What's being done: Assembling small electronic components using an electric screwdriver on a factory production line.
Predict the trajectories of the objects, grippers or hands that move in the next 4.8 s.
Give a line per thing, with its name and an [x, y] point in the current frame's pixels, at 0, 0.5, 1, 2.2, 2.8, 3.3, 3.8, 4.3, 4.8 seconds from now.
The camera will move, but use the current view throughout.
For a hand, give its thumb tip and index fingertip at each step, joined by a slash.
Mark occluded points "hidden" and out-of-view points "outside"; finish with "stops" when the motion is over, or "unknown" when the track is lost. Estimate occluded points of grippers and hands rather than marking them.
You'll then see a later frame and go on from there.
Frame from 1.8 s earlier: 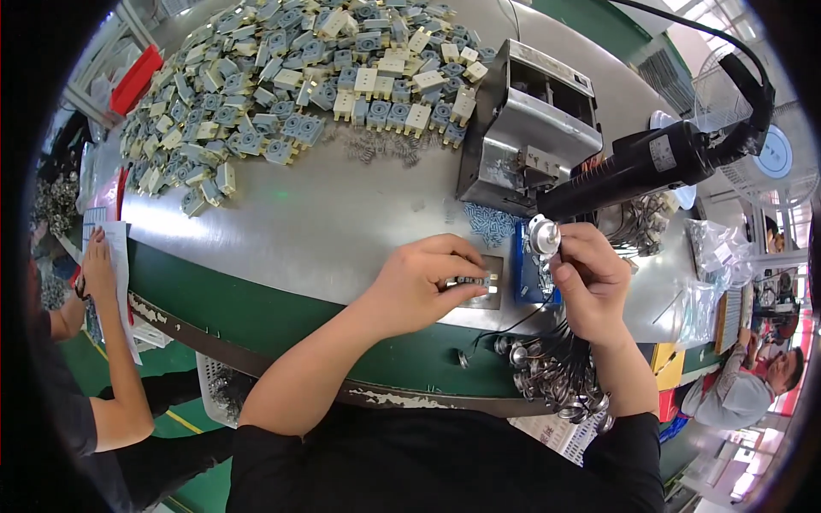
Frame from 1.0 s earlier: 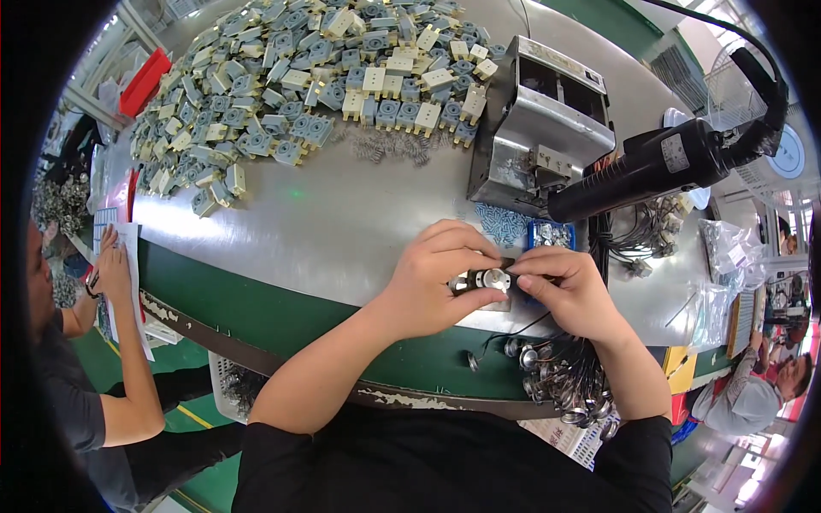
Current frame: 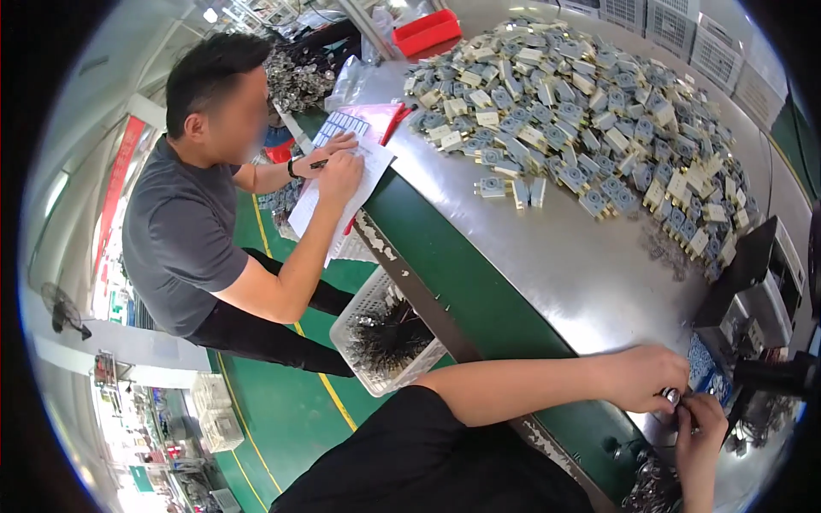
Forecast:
black electric screwdriver: [785, 377] [785, 377] [785, 377] [785, 377] hidden hidden hidden [779, 409] [764, 422]
right hand: [688, 414]/[690, 405] [692, 405]/[691, 396] [693, 408]/[695, 405] [755, 442]/[782, 417] unknown

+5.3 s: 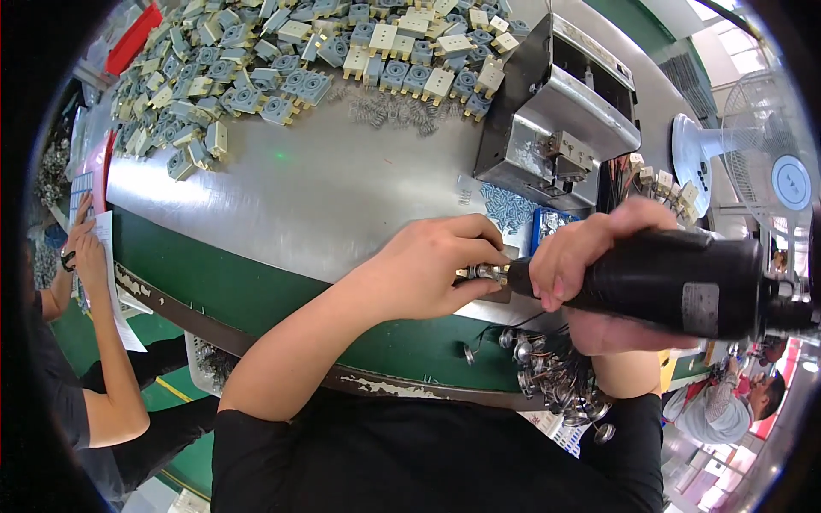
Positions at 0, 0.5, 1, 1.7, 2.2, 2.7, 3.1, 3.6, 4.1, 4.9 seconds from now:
black electric screwdriver: [652, 278] [715, 147] [699, 139] [694, 217] [643, 229] [628, 266] [616, 278] [658, 196] [676, 178] [676, 178]
gray and cream switch block: [481, 274] [477, 275] [476, 274] [481, 272] [478, 274] [482, 279] [486, 284] [490, 289] [478, 303] hidden
round metal cap with black wire: [489, 271] [485, 271] [484, 271] [488, 269] [485, 270] [477, 271] [474, 271] [499, 283] [490, 297] hidden
round metal cap with black wire: [468, 353] [468, 353] [468, 353] [468, 353] [468, 353] [468, 353] [468, 353] [468, 353] [468, 353] [465, 322]
left hand: [490, 289]/[497, 268] [486, 290]/[498, 263] [483, 290]/[495, 263] [493, 288]/[498, 258] [494, 289]/[488, 261] [492, 290]/[487, 264] [490, 289]/[487, 264] [490, 299]/[506, 271] [486, 310]/[494, 286] [481, 376]/[502, 347]
right hand: [742, 370]/[670, 167] [778, 202]/[703, 85] [768, 188]/[683, 81] [785, 284]/[654, 95] [736, 311]/[597, 114] [696, 375]/[586, 192] [697, 359]/[578, 148] [736, 269]/[646, 101] [513, 312]/[518, 269] [705, 200]/[716, 204]

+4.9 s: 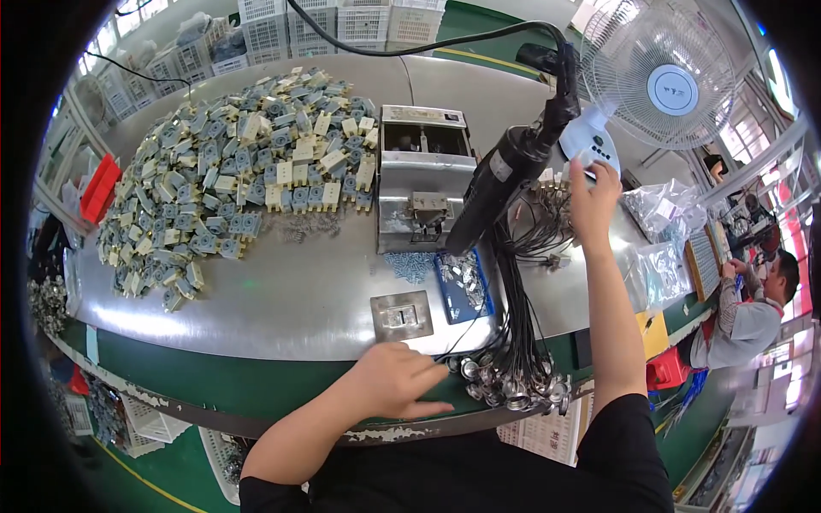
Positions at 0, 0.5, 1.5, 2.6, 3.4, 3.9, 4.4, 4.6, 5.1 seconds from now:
round metal cap with black wire: [398, 360] [384, 341] [370, 357] [413, 343] [404, 345] [391, 311] [398, 319] [459, 315] hidden
gray and cream switch block: [185, 287] [185, 287] [185, 287] [185, 287] [185, 287] [185, 287] [185, 287] [185, 287] [202, 311]
left hand: [441, 402]/[443, 371] [401, 353]/[390, 337] [379, 359]/[367, 345] [406, 353]/[413, 323] [396, 349]/[409, 344] [401, 320]/[401, 302] [374, 328]/[378, 307] [250, 297]/[228, 275] [208, 321]/[193, 309]
right hand: [582, 168]/[597, 163] [437, 346]/[419, 310] [412, 344]/[409, 341] [420, 353]/[435, 343] [413, 327]/[395, 314] [426, 328]/[394, 302] [439, 337]/[414, 304] [474, 311]/[463, 287] [474, 304]/[469, 290]

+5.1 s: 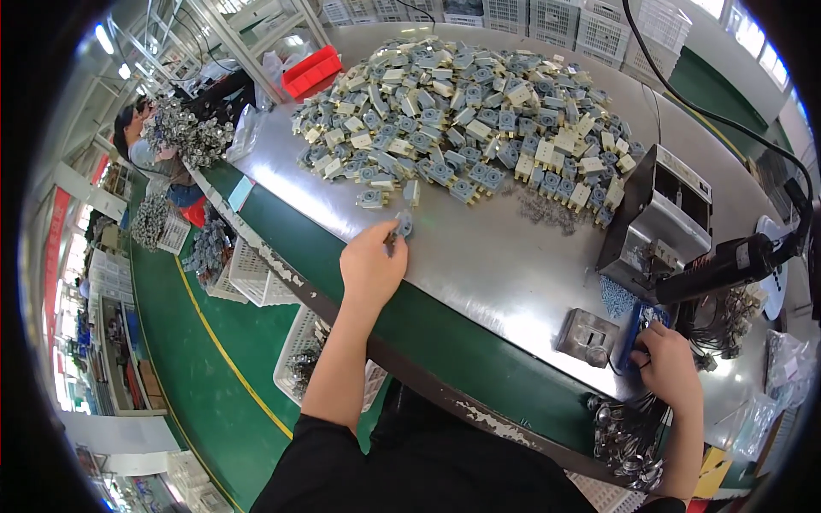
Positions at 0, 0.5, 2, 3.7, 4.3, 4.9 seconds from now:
round metal cap with black wire: hidden hidden [686, 368] [652, 302] [596, 320] [592, 339]
gray and cream switch block: [403, 226] [482, 257] [578, 333] [587, 337] [591, 335] [581, 338]
left hand: [404, 238]/[392, 219] [469, 272]/[489, 241] [584, 299]/[587, 273] [582, 348]/[591, 332] [590, 337]/[603, 300] [587, 350]/[598, 321]
right hand: [639, 360]/[644, 346] [645, 360]/[644, 351] [661, 359]/[654, 358] [663, 331]/[650, 325] [625, 341]/[622, 327] [620, 346]/[613, 334]

